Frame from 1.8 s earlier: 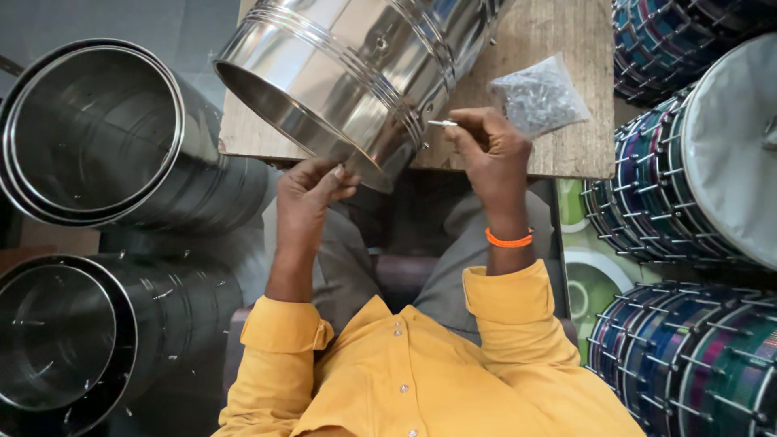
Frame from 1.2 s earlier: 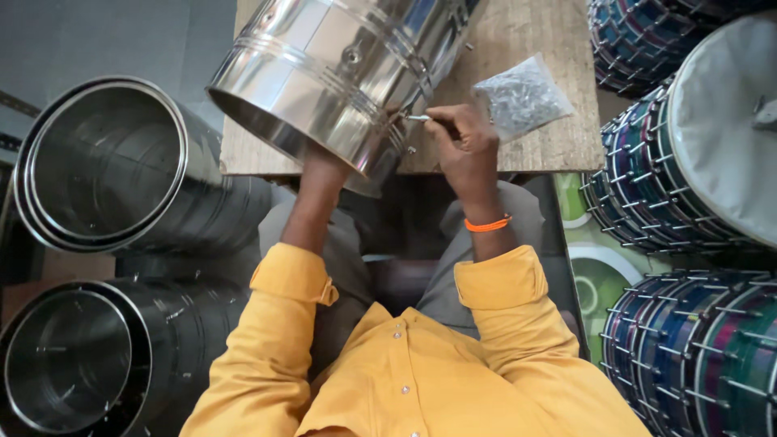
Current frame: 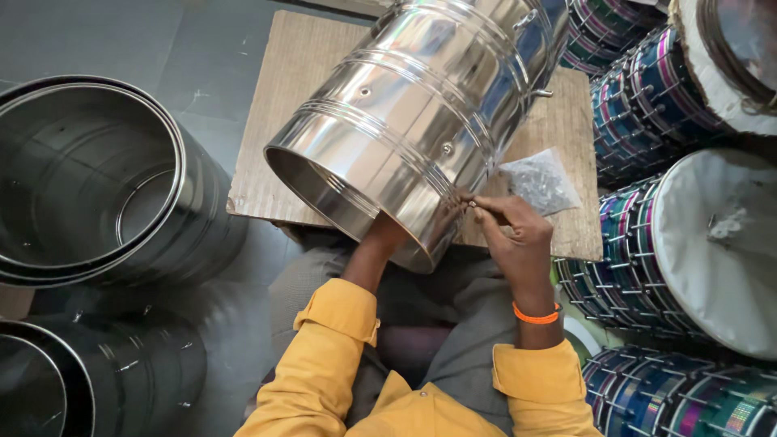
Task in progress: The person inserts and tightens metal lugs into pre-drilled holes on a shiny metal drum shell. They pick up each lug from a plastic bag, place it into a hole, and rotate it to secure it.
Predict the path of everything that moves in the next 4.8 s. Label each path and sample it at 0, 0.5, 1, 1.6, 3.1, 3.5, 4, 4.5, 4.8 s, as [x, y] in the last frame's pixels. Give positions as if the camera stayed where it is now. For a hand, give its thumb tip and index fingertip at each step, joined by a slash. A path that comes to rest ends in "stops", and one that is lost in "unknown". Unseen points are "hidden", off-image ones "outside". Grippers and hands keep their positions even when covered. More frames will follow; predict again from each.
left hand: [422, 207]/[426, 189] [422, 185]/[453, 179] [423, 183]/[451, 177] [425, 185]/[449, 177] [435, 190]/[453, 181] [440, 193]/[458, 184] [451, 207]/[462, 192] [435, 212]/[439, 199] [438, 210]/[441, 193]

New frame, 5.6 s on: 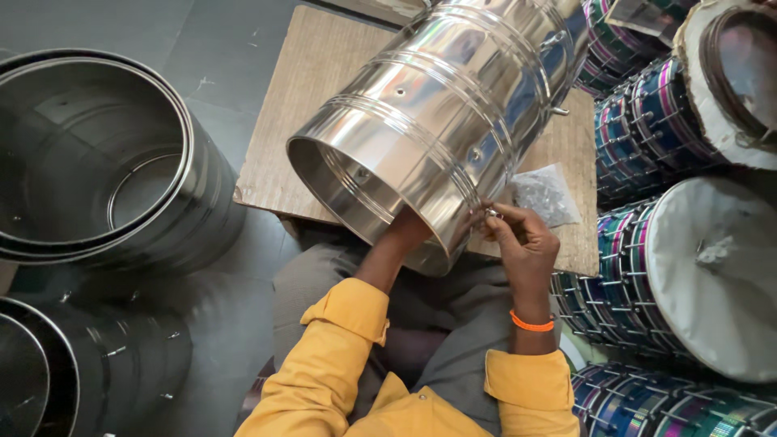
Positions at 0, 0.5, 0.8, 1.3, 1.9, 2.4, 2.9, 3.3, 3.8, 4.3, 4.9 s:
left hand: [449, 213]/[449, 190] [461, 216]/[457, 182] [456, 211]/[452, 187] [463, 214]/[466, 197] [452, 214]/[457, 192] [449, 210]/[450, 192] [450, 212]/[448, 187] [451, 214]/[453, 195] [446, 213]/[446, 189] [443, 210]/[447, 195] [454, 211]/[459, 191]

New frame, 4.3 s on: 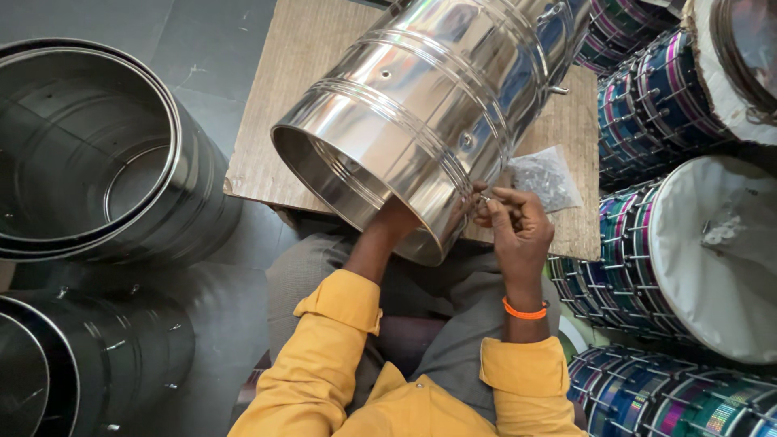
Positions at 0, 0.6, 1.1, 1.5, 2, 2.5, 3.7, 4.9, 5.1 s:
left hand: [443, 200]/[447, 185] [454, 201]/[458, 181] [450, 201]/[454, 178] [455, 206]/[462, 187] [453, 205]/[460, 187] [456, 206]/[463, 189] [455, 204]/[457, 186] stops
right hand: [494, 202]/[496, 194] [487, 207]/[492, 194] [485, 204]/[489, 195] [485, 204]/[489, 195] [485, 204]/[488, 194] [484, 204]/[488, 195] [496, 193]/[485, 214] [486, 195]/[488, 203] [493, 191]/[485, 209]

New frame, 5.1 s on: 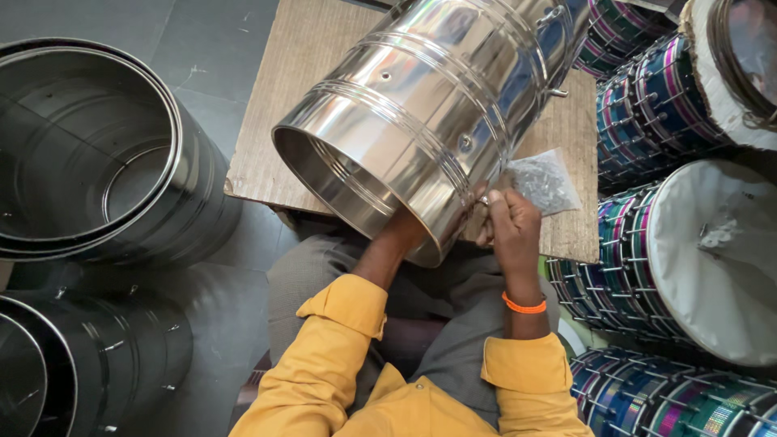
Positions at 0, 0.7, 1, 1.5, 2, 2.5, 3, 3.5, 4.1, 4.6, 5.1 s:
shiny metal drum shell: [430, 112] [433, 113] [431, 113] [431, 114] [411, 132] [395, 124] [396, 129] [407, 127] [407, 131] [499, 166] [499, 166]
small metal lug: [482, 199] [486, 201] [484, 200] [481, 200] [482, 219] stops
small metal lug: hidden hidden hidden hidden hidden hidden hidden hidden hidden [544, 206] [504, 241]
clear plastic bag of lugs: [543, 182] [543, 182] [543, 182] [543, 182] [543, 182] [543, 182] [547, 184] [549, 187] [528, 196] [629, 265] [629, 265]
left hand: [455, 206]/[460, 186] [455, 198]/[464, 179] [456, 197]/[468, 179] [462, 206]/[472, 185] [445, 194]/[444, 169] [391, 171]/[390, 152] [396, 173]/[392, 154] [386, 184]/[381, 160] [356, 194]/[361, 195] [398, 258]/[399, 243] [462, 324]/[474, 309]
right hand: [494, 194]/[485, 212] [489, 207]/[497, 194] [486, 206]/[495, 195] [487, 200]/[489, 208] [548, 197]/[546, 197] [519, 207]/[516, 200] [521, 205]/[521, 189] [507, 198]/[519, 194] [537, 185]/[534, 189] [564, 213]/[553, 207] [456, 310]/[446, 260]

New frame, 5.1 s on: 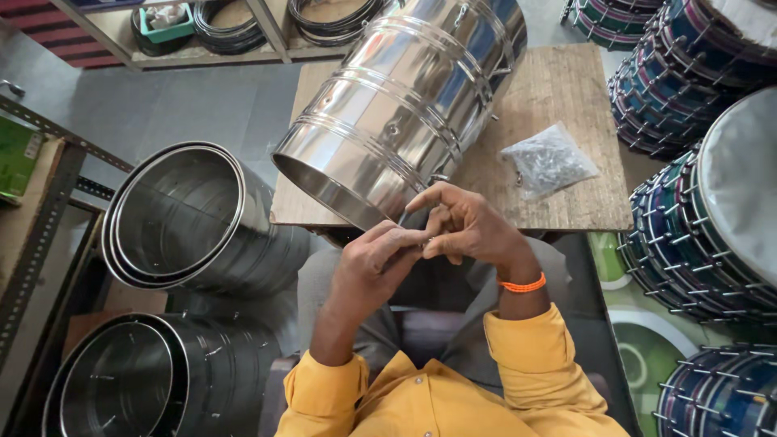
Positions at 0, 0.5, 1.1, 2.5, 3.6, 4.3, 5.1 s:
shiny metal drum shell: [403, 107] [403, 107] [403, 107] [403, 107] [380, 121] [373, 133] [381, 125]
small metal lug: [465, 180] [415, 220] [421, 211] [409, 220] [430, 207] [486, 169] [450, 173]
left hand: [421, 251]/[424, 234] [404, 231]/[400, 216] [407, 221]/[405, 207] [386, 223]/[387, 216] [400, 191]/[397, 175] [420, 191]/[420, 198] [392, 198]/[399, 200]
right hand: [427, 248]/[413, 207] [420, 224]/[419, 214] [419, 218]/[418, 206] [418, 218]/[414, 207] [448, 199]/[435, 176] [491, 172]/[490, 166] [455, 178]/[457, 171]

